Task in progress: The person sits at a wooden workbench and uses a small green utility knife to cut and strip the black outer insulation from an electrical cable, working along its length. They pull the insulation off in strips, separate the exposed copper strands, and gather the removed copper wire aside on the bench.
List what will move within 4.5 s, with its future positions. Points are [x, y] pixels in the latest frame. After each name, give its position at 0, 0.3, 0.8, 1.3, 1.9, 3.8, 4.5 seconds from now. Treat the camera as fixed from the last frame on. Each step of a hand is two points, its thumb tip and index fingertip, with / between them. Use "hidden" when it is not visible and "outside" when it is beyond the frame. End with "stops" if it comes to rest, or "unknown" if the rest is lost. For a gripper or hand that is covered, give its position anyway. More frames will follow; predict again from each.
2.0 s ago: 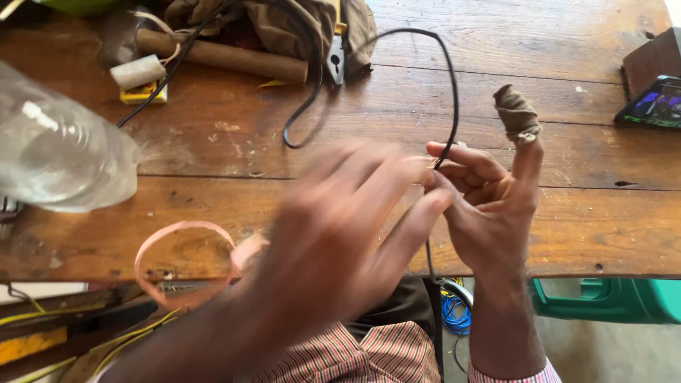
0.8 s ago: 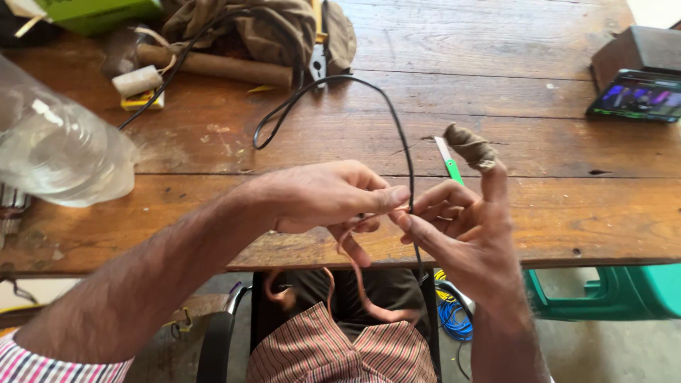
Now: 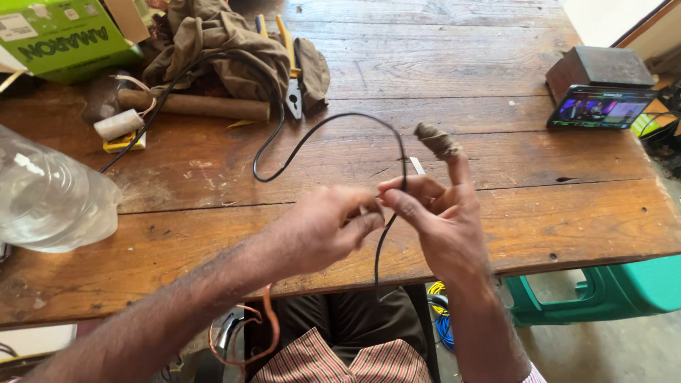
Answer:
black electrical cable: [396, 132] [417, 131] [409, 139] [419, 145] [398, 122] [295, 87] [281, 84]
bare copper wire strands: [270, 314] [289, 321] [297, 328] [290, 311] hidden hidden [257, 253]
left hand: [382, 219]/[376, 221] [371, 231]/[385, 233] [366, 246]/[385, 232] [375, 236]/[386, 230] [374, 223]/[383, 192] [332, 130]/[326, 127] [334, 124]/[321, 118]
right hand: [394, 195]/[425, 138] [412, 204]/[449, 147] [409, 208]/[442, 156] [401, 243]/[450, 193] [368, 281]/[421, 228] unknown

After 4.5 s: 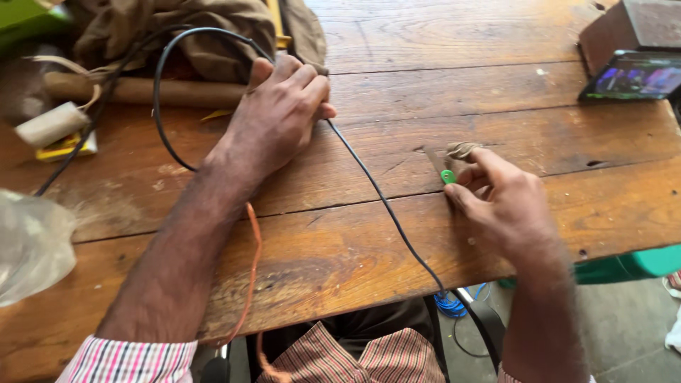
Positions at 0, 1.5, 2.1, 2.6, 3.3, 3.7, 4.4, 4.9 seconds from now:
black electrical cable: [266, 57] [253, 59] [320, 118] [286, 82] [322, 131] [323, 135] [258, 80] [251, 84]
bare copper wire strands: [254, 271] [268, 263] [259, 262] [241, 264] [257, 287] [267, 281] [245, 242] [242, 246]
small green utility knife: [447, 176] [358, 129] [375, 167] [390, 164] [407, 161] [374, 133] [371, 113] [369, 116]
left hand: [337, 108]/[320, 100] [317, 109]/[314, 109] [302, 110]/[308, 110] [361, 160]/[330, 164] [329, 112]/[312, 114] [323, 121]/[314, 119] [311, 126]/[308, 122] [291, 123]/[309, 115]
right hand: [451, 188]/[457, 161] [353, 123]/[353, 115] [366, 163]/[369, 129] [437, 91]/[441, 52] [398, 155]/[417, 131] [362, 127]/[370, 92] [357, 105]/[366, 90] [354, 111]/[366, 89]

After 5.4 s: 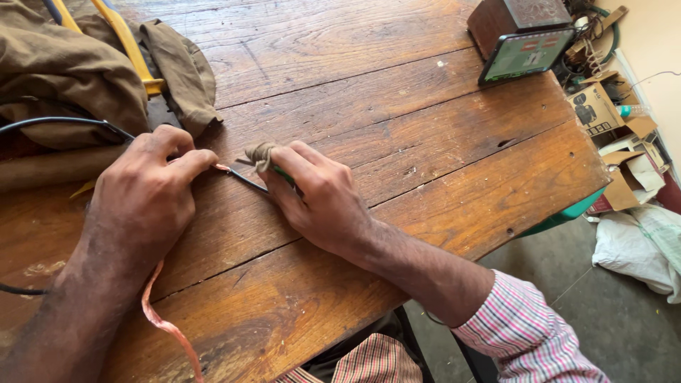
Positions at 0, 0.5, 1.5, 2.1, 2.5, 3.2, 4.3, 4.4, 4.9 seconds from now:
black electrical cable: [128, 136] [124, 135] [129, 131] [124, 129] [125, 127] [123, 127] [234, 169] stops
bare copper wire strands: [162, 323] [166, 324] [204, 323] [204, 325] [215, 328] [221, 333] [222, 331] [222, 331] [217, 329]
small green utility knife: [272, 169] [264, 178] [269, 179] [261, 184] [271, 192] [282, 194] [302, 203] [305, 203] [325, 210]
left hand: [183, 171]/[206, 160] [189, 173]/[210, 157] [193, 161]/[206, 157] [222, 163]/[206, 162] [234, 154]/[204, 155] stops
right hand: [263, 174]/[264, 159] [262, 184]/[268, 173] [254, 180]/[260, 169] [256, 188]/[253, 177] [257, 189]/[255, 181] [263, 192]/[263, 181] [287, 203]/[290, 193] [289, 204]/[292, 193] [302, 208]/[308, 201]

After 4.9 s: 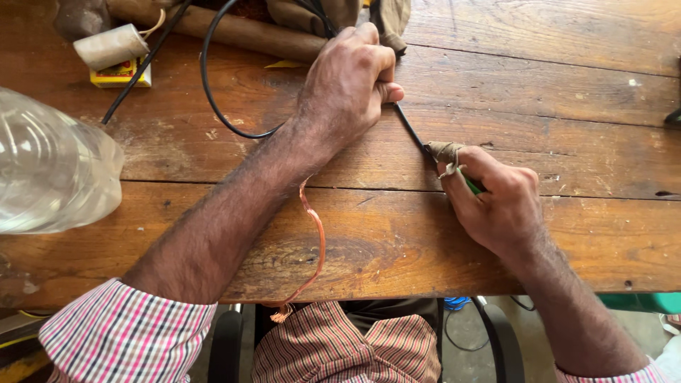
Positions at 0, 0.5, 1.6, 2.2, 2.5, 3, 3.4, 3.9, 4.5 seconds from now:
small green utility knife: [466, 181] [467, 187] [470, 209] [477, 217] [478, 218] [489, 225] [496, 235] [493, 241] [495, 250]
right hand: [444, 169]/[452, 165] [448, 170]/[449, 164] [454, 193]/[457, 189] [459, 205]/[465, 198] [459, 208]/[467, 203] [465, 215]/[474, 205] [473, 224]/[478, 216] [472, 228]/[478, 218] [479, 238]/[485, 231]

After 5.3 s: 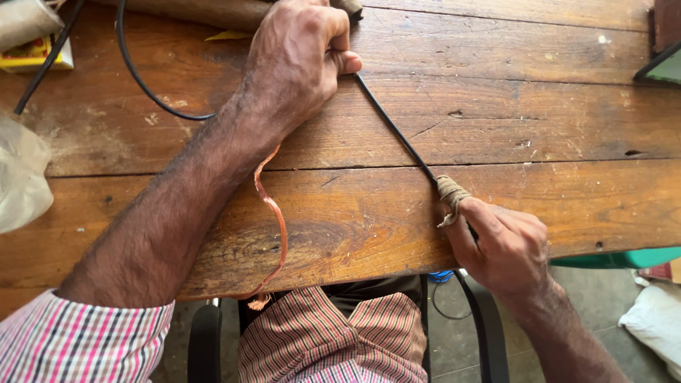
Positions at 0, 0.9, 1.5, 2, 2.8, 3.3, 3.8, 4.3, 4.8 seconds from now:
black electrical cable: [361, 81] [360, 79] [332, 41] [336, 42] [296, 6] [353, 83] stops
bare copper wire strands: [282, 229] [280, 220] [252, 205] [265, 206] [325, 226] [307, 231] [315, 271] [295, 273] [284, 298]
small green utility knife: [469, 226] [500, 130] [494, 106] stops
left hand: [364, 60]/[335, 54] [364, 65]/[336, 56] [346, 57]/[335, 14] [336, 55]/[340, 13] [342, 74]/[346, 66] [334, 67]/[345, 68] [331, 53]/[339, 63] [337, 60]/[339, 66] [346, 48]/[342, 66]
right hand: [451, 213]/[458, 204] [490, 134]/[518, 82] [371, 75]/outside [363, 68]/outside [371, 112]/[355, 100] [369, 132]/[358, 121] [371, 211]/[361, 201] [378, 244]/[354, 229] [357, 279]/[340, 270]

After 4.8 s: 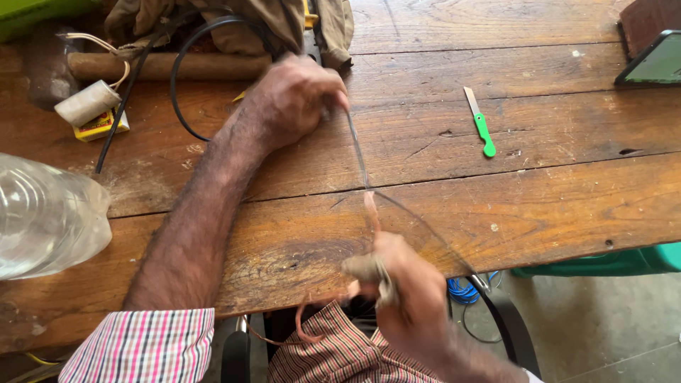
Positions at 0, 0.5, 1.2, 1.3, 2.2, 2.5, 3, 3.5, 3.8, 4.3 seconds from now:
black electrical cable: [350, 119] [344, 107] [343, 103] [343, 102] [353, 100] stops
bare copper wire strands: [303, 306] [419, 333] [405, 318] [404, 313] [390, 232] [368, 223] [375, 213] stops
small green utility knife: [480, 122] [480, 122] [480, 122] [480, 122] [480, 122] [480, 122] [480, 122] [477, 124] [465, 103] [456, 77]
left hand: [342, 90]/[341, 104] [325, 79]/[334, 89] [337, 93]/[314, 92] [338, 92]/[316, 90] [352, 104]/[366, 60] [342, 97]/[343, 90] [349, 92]/[346, 87] stops
right hand: [368, 286]/[350, 277] outside [431, 313]/[461, 293] [451, 285]/[475, 264] [396, 102]/[420, 64] [398, 120]/[404, 85] [469, 86]/[487, 69] [469, 122]/[484, 102] [462, 99]/[462, 88] [460, 86]/[451, 81]

